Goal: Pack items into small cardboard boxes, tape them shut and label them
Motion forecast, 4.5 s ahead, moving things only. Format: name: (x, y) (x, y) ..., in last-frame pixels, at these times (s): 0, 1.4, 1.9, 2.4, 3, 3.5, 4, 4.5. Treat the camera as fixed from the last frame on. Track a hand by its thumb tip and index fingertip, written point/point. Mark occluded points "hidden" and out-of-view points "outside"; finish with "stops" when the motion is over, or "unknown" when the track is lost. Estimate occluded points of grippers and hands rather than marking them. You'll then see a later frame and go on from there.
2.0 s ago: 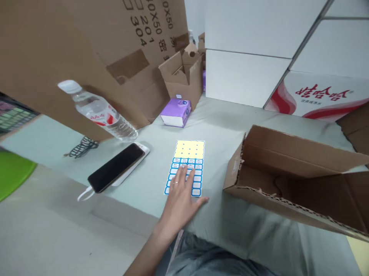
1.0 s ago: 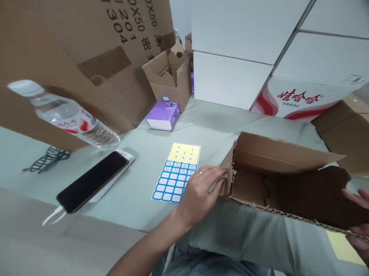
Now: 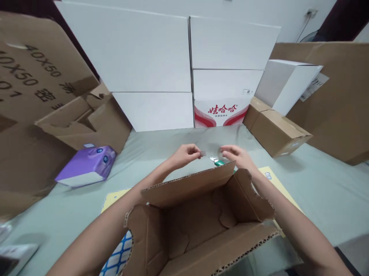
long brown cardboard box: (199, 226) (199, 226) (199, 226) (199, 226) (213, 231) (213, 224) (207, 219) (210, 217)
purple tissue pack: (88, 166) (93, 163) (132, 181) (215, 218) (207, 229) hidden hidden hidden
roll of clear tape: (212, 152) (226, 153) (226, 153) (226, 153) (226, 153) (226, 153) (226, 153) (234, 147)
left hand: (201, 152)/(199, 155) (110, 167)/(79, 161) unknown

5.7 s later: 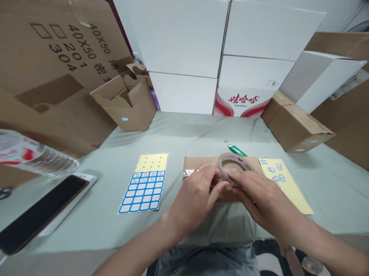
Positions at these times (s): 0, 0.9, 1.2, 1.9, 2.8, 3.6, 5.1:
roll of clear tape: (235, 170) (233, 172) (232, 172) (243, 171) (250, 186) (257, 172) hidden
left hand: (226, 181)/(220, 184) (218, 180)/(219, 189) (214, 179)/(217, 188) (216, 187)/(221, 191) (211, 177)/(210, 190) (205, 170)/(206, 179) (204, 169)/(202, 174)
right hand: (236, 187)/(226, 181) (236, 188)/(227, 181) (241, 186)/(238, 183) (251, 165)/(251, 150) (259, 183)/(266, 170) (270, 172)/(266, 157) unknown

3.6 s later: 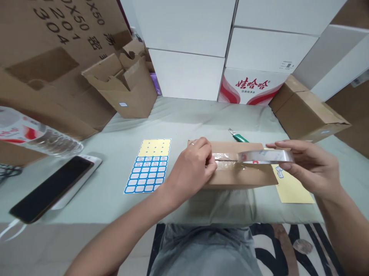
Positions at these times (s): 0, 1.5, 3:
left hand: (209, 155)/(210, 164) (208, 154)/(206, 160) (228, 181)/(238, 163)

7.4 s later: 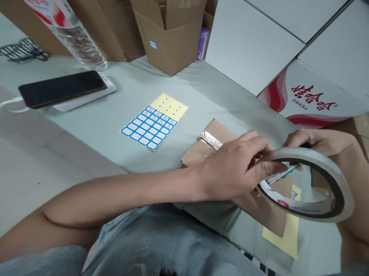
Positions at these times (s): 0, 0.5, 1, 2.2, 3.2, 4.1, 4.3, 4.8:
long brown cardboard box: (239, 176) (239, 176) (239, 176) (203, 197) (229, 185) (241, 160) (244, 179) hidden
roll of clear tape: (303, 185) (306, 108) (224, 120) (218, 118) (218, 118) (218, 118) (218, 118) hidden
green utility knife: (299, 149) (306, 152) (264, 148) stops
sheet of blue-bordered labels: (156, 121) (156, 121) (156, 121) (156, 121) (157, 124) (163, 26) hidden hidden
left hand: (299, 168)/(269, 170) (274, 85)/(254, 113) (226, 114)/(222, 112) (188, 218)/(204, 174) (154, 129)/(155, 119) (110, 19)/(134, 49) unknown

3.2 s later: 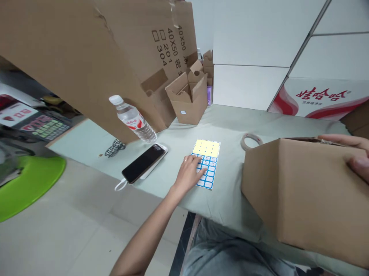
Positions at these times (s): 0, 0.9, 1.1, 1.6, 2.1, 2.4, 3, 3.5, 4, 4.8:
long brown cardboard box: (308, 195) (310, 173) (326, 186) outside outside outside outside outside outside (349, 216)
sheet of blue-bordered labels: (204, 163) (232, 119) (285, 47) outside outside outside outside outside outside outside
left hand: (205, 168)/(202, 160) (223, 132)/(220, 134) (267, 75)/(266, 85) outside/(359, 97) outside outside/(358, 110) outside/(354, 110) outside/(348, 116) (349, 114)/(335, 121) (330, 117)/(326, 122)
right hand: (346, 155)/(323, 142) (326, 148)/(316, 131) (336, 152)/(327, 137) outside outside outside outside/(367, 106) outside/(367, 110) outside (349, 177)/(340, 176)

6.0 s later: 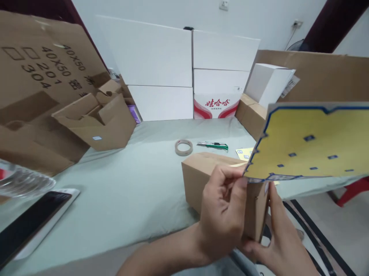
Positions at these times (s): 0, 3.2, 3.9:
green utility knife: (214, 146) (214, 146) (208, 140)
sheet of blue-bordered labels: (308, 146) (127, 180) (127, 180)
open cardboard box with a small label: (101, 121) (101, 121) (122, 110)
left hand: (247, 171)/(242, 176) (116, 117)/(98, 117) (111, 120)/(101, 125)
right hand: (243, 233)/(271, 183) (232, 176)/(247, 156) (211, 143)/(212, 139)

